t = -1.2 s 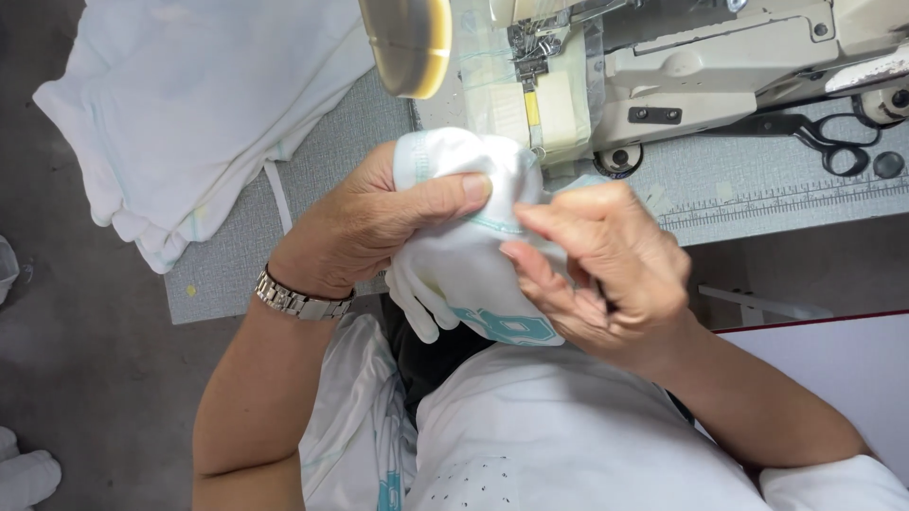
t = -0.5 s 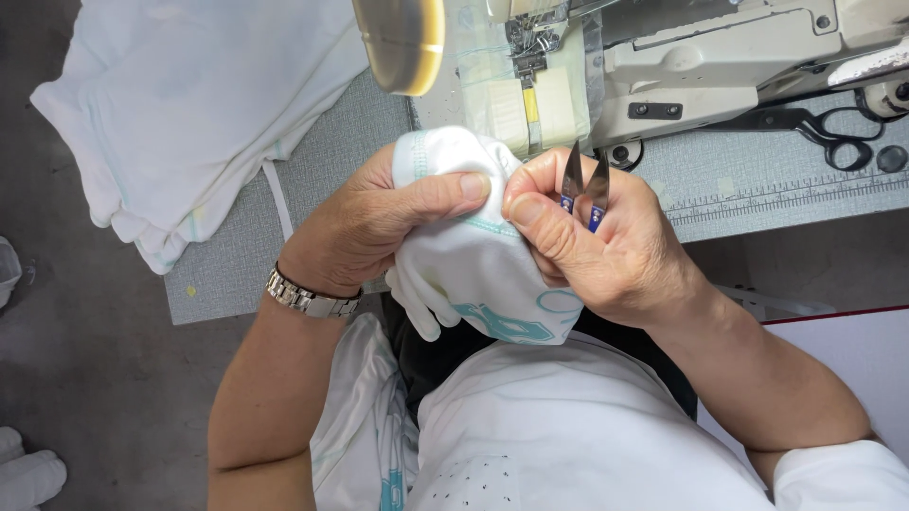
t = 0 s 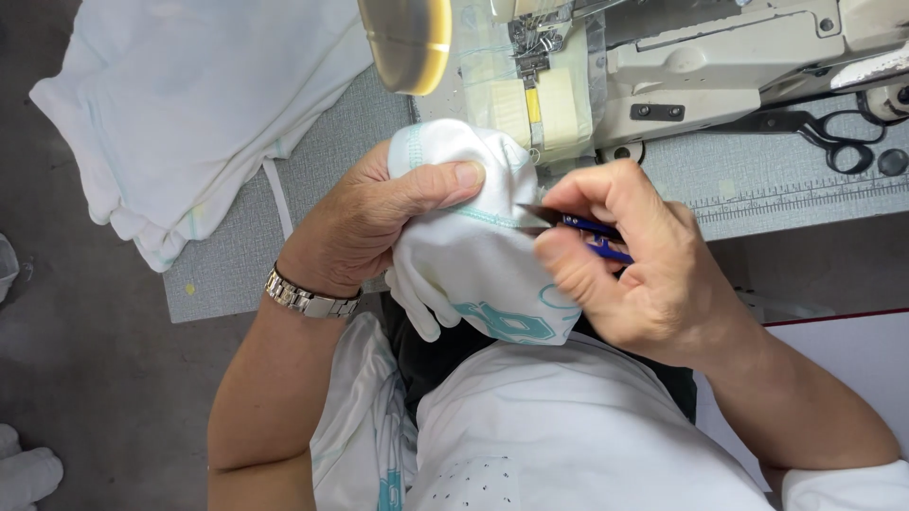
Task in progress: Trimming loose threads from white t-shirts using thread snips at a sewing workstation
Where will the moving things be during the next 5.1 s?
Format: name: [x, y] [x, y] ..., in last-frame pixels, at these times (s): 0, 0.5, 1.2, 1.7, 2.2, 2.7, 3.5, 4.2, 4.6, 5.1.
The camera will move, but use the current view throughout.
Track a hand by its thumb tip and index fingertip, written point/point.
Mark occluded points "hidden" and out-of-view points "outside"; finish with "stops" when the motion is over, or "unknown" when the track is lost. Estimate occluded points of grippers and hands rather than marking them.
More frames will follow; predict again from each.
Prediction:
white t-shirt with teal print: [476, 241] [475, 247] [477, 249] [486, 248] [488, 241] [482, 237] [428, 239] [438, 250] [415, 230] [441, 241]
blue-handled thread snips: [582, 231] [563, 238] [566, 239] [627, 210] [613, 140] [615, 144] [558, 185] [567, 162] [445, 358] [570, 235]
left hand: [474, 175]/[479, 181] [485, 180]/[454, 201] [490, 188]/[482, 203] [495, 193]/[509, 198] [430, 161]/[407, 190] [436, 97]/[451, 153] [381, 72]/[396, 111] [382, 160]/[375, 130] [400, 224]/[415, 189] [411, 217]/[425, 172]
right hand: [548, 245]/[565, 201] [520, 256]/[547, 209] [527, 247]/[547, 218] [543, 238]/[609, 121] [550, 193]/[556, 195] [548, 177]/[560, 189] [492, 201]/[506, 208] [477, 207]/[509, 181] [443, 295]/[394, 288] [508, 224]/[501, 142]

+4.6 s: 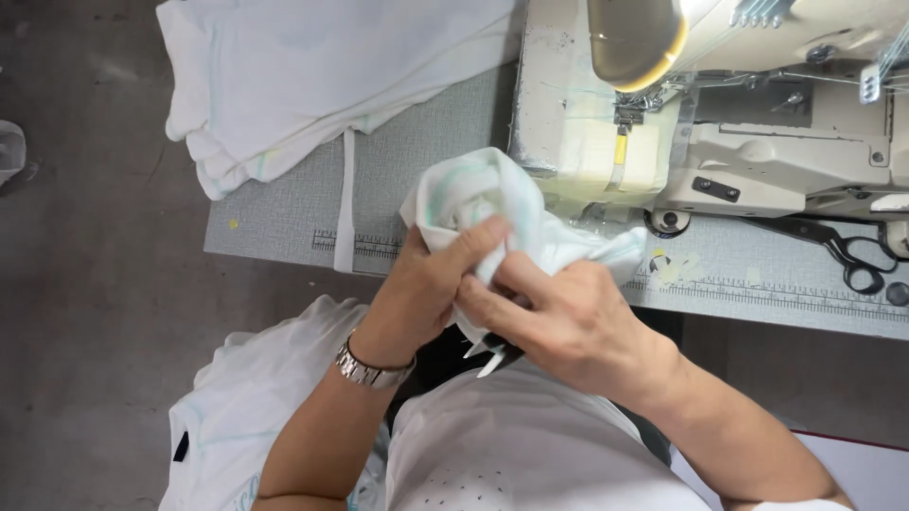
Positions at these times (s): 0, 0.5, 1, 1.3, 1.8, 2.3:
white t-shirt with teal print: [497, 227] [511, 246] [525, 242] [522, 235] [526, 240] [529, 244]
blue-handled thread snips: [493, 348] [640, 268] [591, 314] [565, 339] [634, 303] [665, 269]
left hand: [489, 218]/[501, 194] [488, 218]/[501, 186] [491, 225]/[507, 190] [473, 210]/[492, 184] [508, 249]/[502, 207] [516, 261]/[512, 220]
right hand: [505, 292]/[467, 272] [587, 243]/[601, 174] [567, 267]/[593, 222] [550, 293]/[545, 263] [579, 248]/[598, 225] [615, 230]/[611, 238]

